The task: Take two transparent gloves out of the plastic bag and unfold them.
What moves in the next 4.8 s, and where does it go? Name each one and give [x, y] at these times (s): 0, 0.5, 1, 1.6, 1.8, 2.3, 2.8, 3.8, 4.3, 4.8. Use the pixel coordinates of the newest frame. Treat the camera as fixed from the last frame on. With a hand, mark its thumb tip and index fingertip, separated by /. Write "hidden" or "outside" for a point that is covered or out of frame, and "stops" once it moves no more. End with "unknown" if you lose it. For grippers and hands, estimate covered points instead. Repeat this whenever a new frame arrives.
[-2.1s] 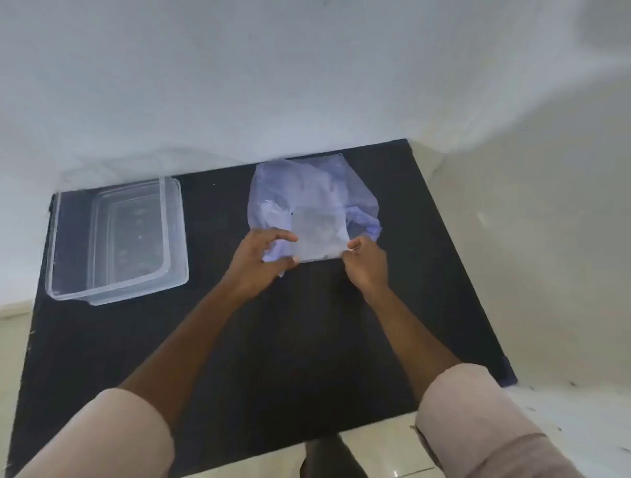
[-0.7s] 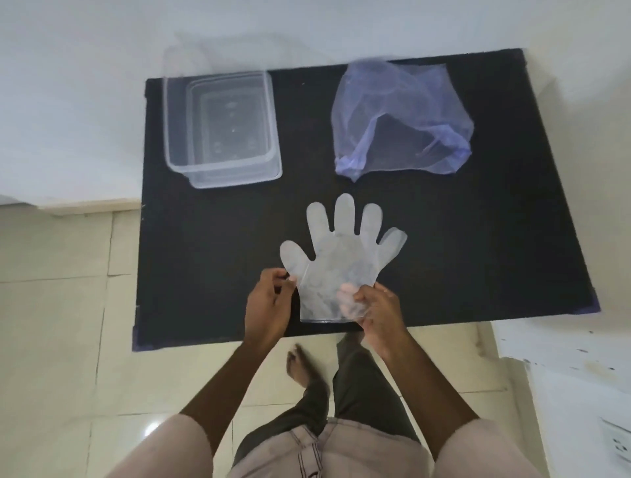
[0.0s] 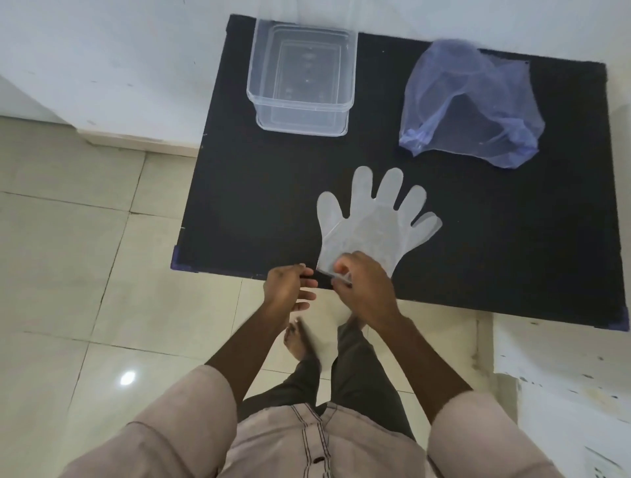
transparent plastic glove: [373, 227] [374, 229] [374, 229] [374, 230] [375, 231] [374, 230] [374, 229] [382, 238] [461, 179] [504, 152]
transparent plastic glove: [373, 229] [374, 232] [374, 232] [374, 232] [374, 232] [374, 233] [374, 232] [363, 247] [365, 241] [371, 240]
left hand: [300, 265]/[311, 275] [295, 261]/[303, 266] [305, 269]/[310, 267] [300, 280]/[306, 257] [300, 281]/[306, 258] [309, 294]/[319, 263] [312, 292]/[325, 258] [332, 307]/[339, 265] [331, 304]/[340, 264] [330, 296]/[335, 270]
right hand: [328, 272]/[338, 264] [319, 259]/[328, 259] [324, 254]/[330, 258] [318, 262]/[329, 253] [322, 257]/[330, 253] [331, 253]/[335, 259] [329, 253]/[336, 254] [401, 206]/[397, 206] [503, 114]/[498, 122] [553, 67]/[544, 75]

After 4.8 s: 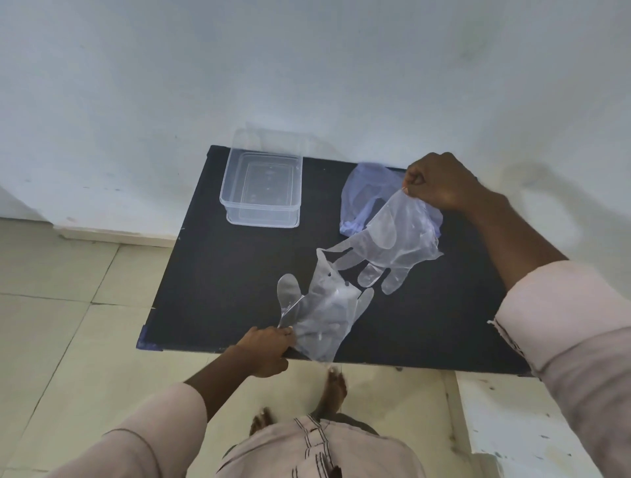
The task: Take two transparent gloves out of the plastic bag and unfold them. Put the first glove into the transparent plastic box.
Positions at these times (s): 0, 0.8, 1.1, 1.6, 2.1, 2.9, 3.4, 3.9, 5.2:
transparent plastic glove: [396, 237] [411, 209] [416, 198] [402, 196] [381, 183] [388, 185] [396, 187] [400, 185] [385, 189]
left hand: [286, 361]/[291, 338] [301, 336]/[300, 330] [357, 248]/[355, 259] [391, 165]/[384, 168] [365, 154]/[362, 158] [360, 157]/[357, 165] [360, 189]/[369, 162] [377, 147]/[376, 156] [366, 150]/[362, 161]
right hand: [410, 187]/[407, 191] [422, 153]/[417, 157] [412, 150]/[407, 153] [392, 151]/[391, 152] [399, 171]/[401, 167] [393, 154]/[393, 155] [405, 153]/[409, 155] [416, 155]/[416, 158] [413, 158]/[407, 164]

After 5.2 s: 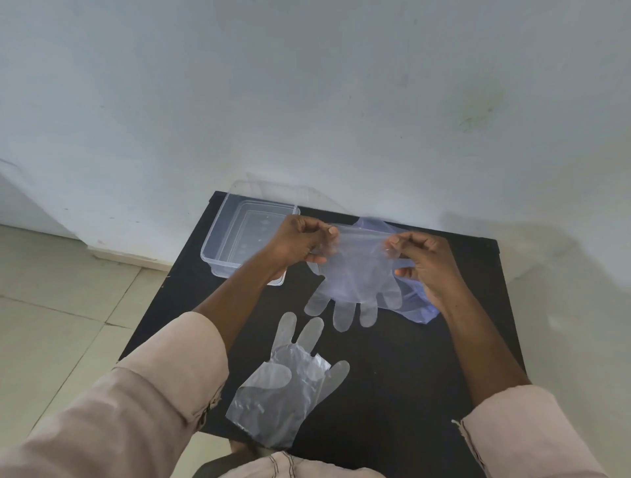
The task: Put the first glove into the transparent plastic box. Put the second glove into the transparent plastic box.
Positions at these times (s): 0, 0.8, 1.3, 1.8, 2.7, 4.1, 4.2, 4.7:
transparent plastic glove: [357, 271] [262, 197] [241, 138] [256, 206] [256, 232] stops
left hand: [336, 228]/[335, 237] [232, 152]/[238, 157] [209, 113]/[213, 116] [228, 225]/[228, 227] [232, 249]/[231, 250] [282, 346]/[289, 342] [275, 361]/[282, 357] [230, 394]/[239, 393]
right hand: [391, 240]/[386, 244] [282, 151]/[279, 156] [266, 124]/[257, 125] [267, 232]/[269, 236] [270, 256]/[271, 255] [302, 353]/[298, 352] [290, 379]/[292, 378] [278, 469]/[280, 456]

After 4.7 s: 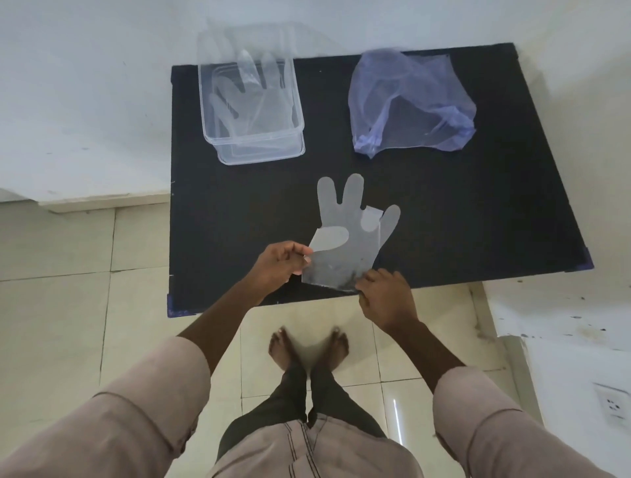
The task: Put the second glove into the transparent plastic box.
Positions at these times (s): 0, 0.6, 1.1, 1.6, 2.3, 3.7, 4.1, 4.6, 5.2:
transparent plastic glove: [347, 237] [350, 242] [348, 246] [335, 215] [333, 172] [325, 150] [326, 153] [319, 141] [258, 56]
left hand: [305, 260]/[311, 258] [313, 288]/[316, 262] [321, 232]/[320, 231] [287, 192]/[288, 176] [260, 208]/[274, 169] [259, 174]/[244, 98] [254, 140]/[258, 128] [253, 48]/[263, 63] outside
right hand: [366, 305]/[364, 295] [365, 279]/[367, 279] [368, 251]/[370, 236] [357, 172]/[354, 180] [334, 106]/[333, 117] [324, 91]/[322, 102] [333, 92]/[329, 100] [349, 52]/[346, 57] outside

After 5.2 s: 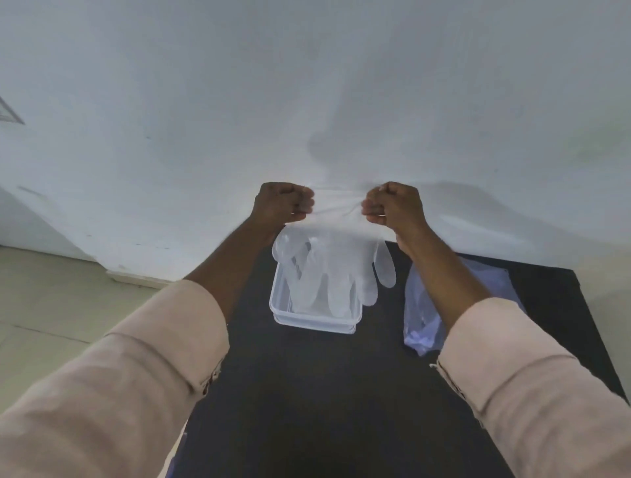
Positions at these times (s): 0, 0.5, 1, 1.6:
transparent plastic glove: [335, 246] [326, 175] [322, 246] [321, 266]
left hand: [303, 198]/[311, 199] [297, 158]/[302, 162] [298, 266]/[299, 269] [296, 284]/[290, 287]
right hand: [371, 197]/[371, 198] [366, 169]/[361, 165] [346, 278]/[346, 277] [344, 292]/[345, 294]

